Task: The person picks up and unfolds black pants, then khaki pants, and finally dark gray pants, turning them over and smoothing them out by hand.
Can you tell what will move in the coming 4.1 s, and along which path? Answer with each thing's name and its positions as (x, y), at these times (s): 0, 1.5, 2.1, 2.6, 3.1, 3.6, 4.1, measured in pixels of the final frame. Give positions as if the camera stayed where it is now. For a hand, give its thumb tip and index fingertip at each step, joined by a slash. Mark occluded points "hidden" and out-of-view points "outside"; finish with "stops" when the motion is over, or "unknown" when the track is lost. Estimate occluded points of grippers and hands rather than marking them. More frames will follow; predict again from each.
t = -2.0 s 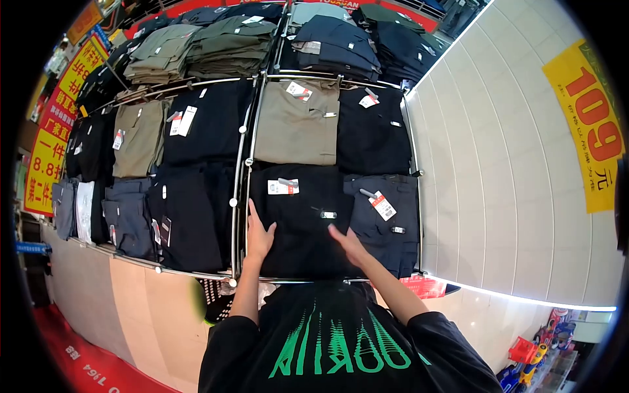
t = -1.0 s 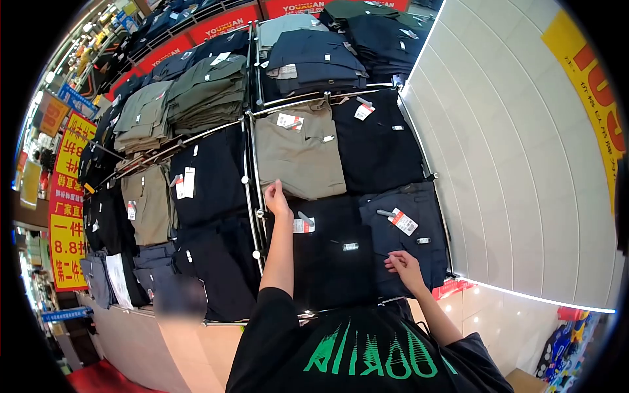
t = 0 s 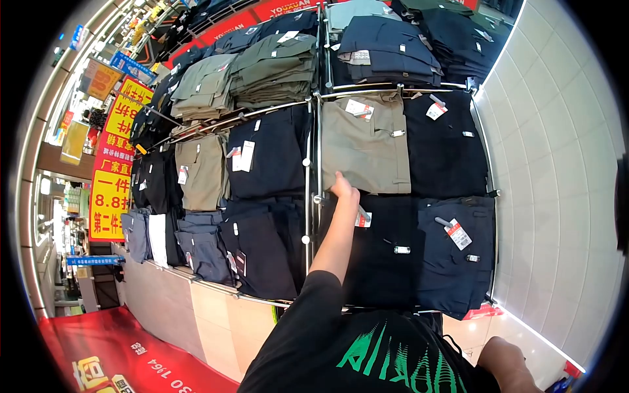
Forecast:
khaki folded pants: (366, 146) (375, 131) (366, 143) (372, 132) (405, 235) (404, 244) (405, 244)
left hand: (334, 167)/(341, 171) (358, 135)/(364, 142) (326, 175)/(339, 167) (352, 125)/(358, 125) (431, 279)/(446, 273) (359, 211)/(348, 200) (374, 227)/(374, 210)

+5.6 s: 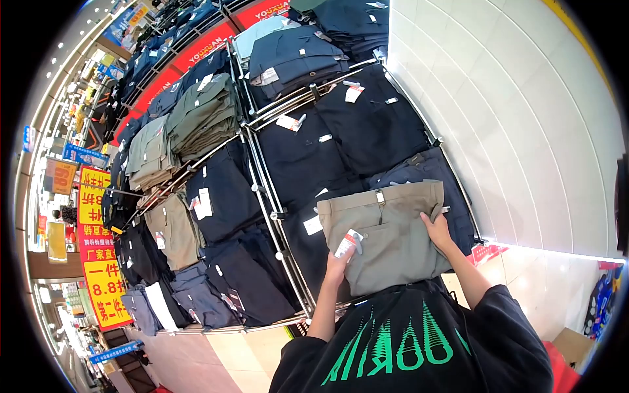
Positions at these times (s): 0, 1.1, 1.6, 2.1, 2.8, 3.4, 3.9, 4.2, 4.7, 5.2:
black folded pants: (374, 122) (374, 122) (374, 122) (374, 122) (374, 122) (374, 122) (374, 122) (374, 122) (376, 108) (372, 124)

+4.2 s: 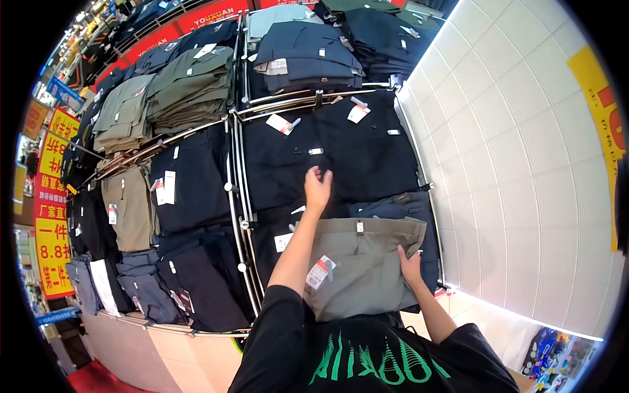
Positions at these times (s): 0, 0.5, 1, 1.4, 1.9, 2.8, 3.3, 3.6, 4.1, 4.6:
khaki folded pants: (362, 267) (367, 266) (361, 267) (337, 280) (356, 272) (362, 252) (359, 259) (357, 265) (358, 271) (356, 274)
black folded pants: (369, 147) (376, 135) (367, 149) stops
left hand: (329, 172)/(319, 170) (407, 164)/(403, 154) (332, 185)/(325, 185) (276, 257)/(277, 251) (307, 295)/(287, 280) unknown
right hand: (398, 248)/(406, 242) (399, 248)/(405, 243) (399, 249)/(404, 244) (377, 307)/(371, 296) (400, 252)/(406, 246) (403, 249)/(411, 240) (401, 253)/(406, 248) (401, 256)/(406, 247) (403, 258)/(409, 248) (391, 267)/(396, 257)

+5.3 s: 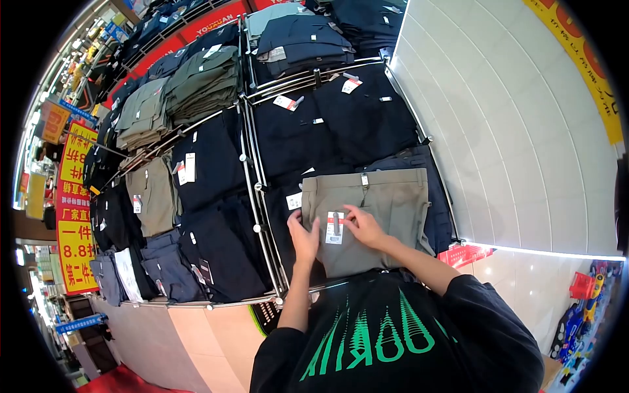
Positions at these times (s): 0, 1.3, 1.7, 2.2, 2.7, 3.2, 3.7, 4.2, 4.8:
khaki folded pants: (368, 220) (371, 235) (365, 226) (364, 223) (363, 224) (370, 219) (373, 219) (372, 224) (374, 225)
left hand: (319, 220)/(304, 212) (337, 238)/(335, 228) (329, 233)/(322, 222) (334, 236)/(328, 232) (334, 239)/(331, 234) (339, 243)/(336, 235) (340, 243)/(338, 235) (341, 240)/(339, 231) (348, 241)/(346, 236)
right hand: (347, 223)/(346, 210) (368, 212)/(376, 202) (358, 199)/(367, 194) (358, 197)/(360, 188) (365, 205)/(363, 181) (349, 244)/(340, 223) (349, 230)/(344, 220) (361, 250)/(351, 241) (421, 212)/(427, 202)

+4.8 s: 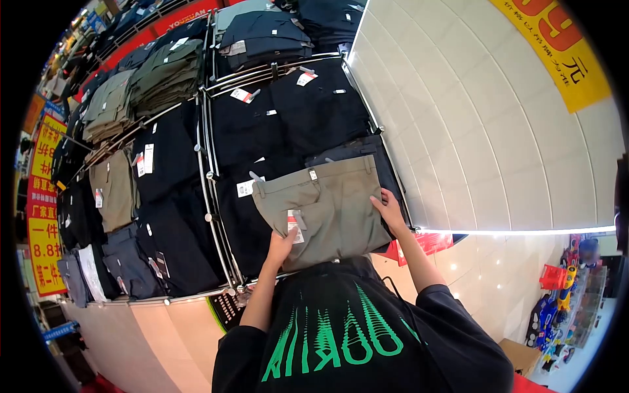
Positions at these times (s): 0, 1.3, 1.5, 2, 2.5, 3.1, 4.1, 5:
khaki folded pants: (322, 212) (322, 214) (323, 214) (321, 213) (312, 215) (321, 212) (414, 204) (282, 209)
left hand: (296, 228)/(295, 223) (287, 246)/(280, 243) (294, 247)/(284, 243) (295, 250)/(285, 244) (290, 249)/(281, 238) (297, 254)/(296, 242) (355, 270)/(378, 257) (250, 246)/(248, 239)
right hand: (371, 199)/(377, 190) (356, 191)/(361, 190) (356, 193)/(360, 191) (355, 194)/(361, 188) (348, 197)/(360, 188) (348, 206)/(359, 201) (461, 213)/(469, 210) (326, 196)/(333, 188)

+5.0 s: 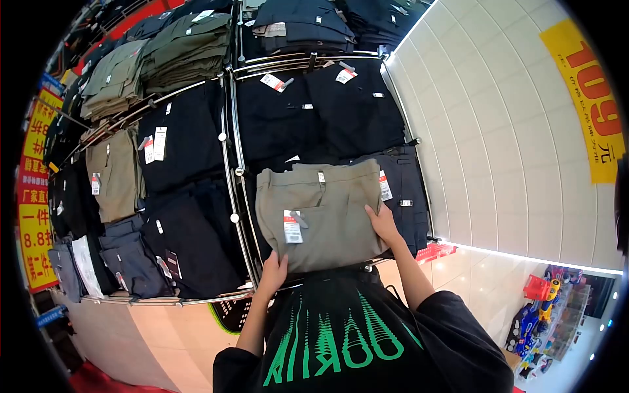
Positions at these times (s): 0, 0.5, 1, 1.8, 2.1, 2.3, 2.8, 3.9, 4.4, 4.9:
khaki folded pants: (322, 216) (323, 216) (323, 214) (323, 215) (324, 216) (325, 216) (325, 215) (324, 216) (323, 214) (324, 235)
left hand: (288, 253)/(282, 245) (273, 209)/(267, 205) (269, 200)/(267, 193) (269, 204)/(270, 196) (270, 204)/(271, 196) (270, 204)/(271, 196) (270, 204)/(270, 196) (271, 203)/(271, 197) (287, 197)/(288, 191) (313, 251)/(325, 232)
right hand: (368, 206)/(373, 198) (360, 182)/(372, 160) (339, 178)/(343, 161) (314, 195)/(318, 185) (319, 193)/(325, 183) (323, 195)/(328, 186) (330, 196)/(331, 188) (330, 199)/(332, 191) (326, 187)/(329, 164) (348, 213)/(330, 188)

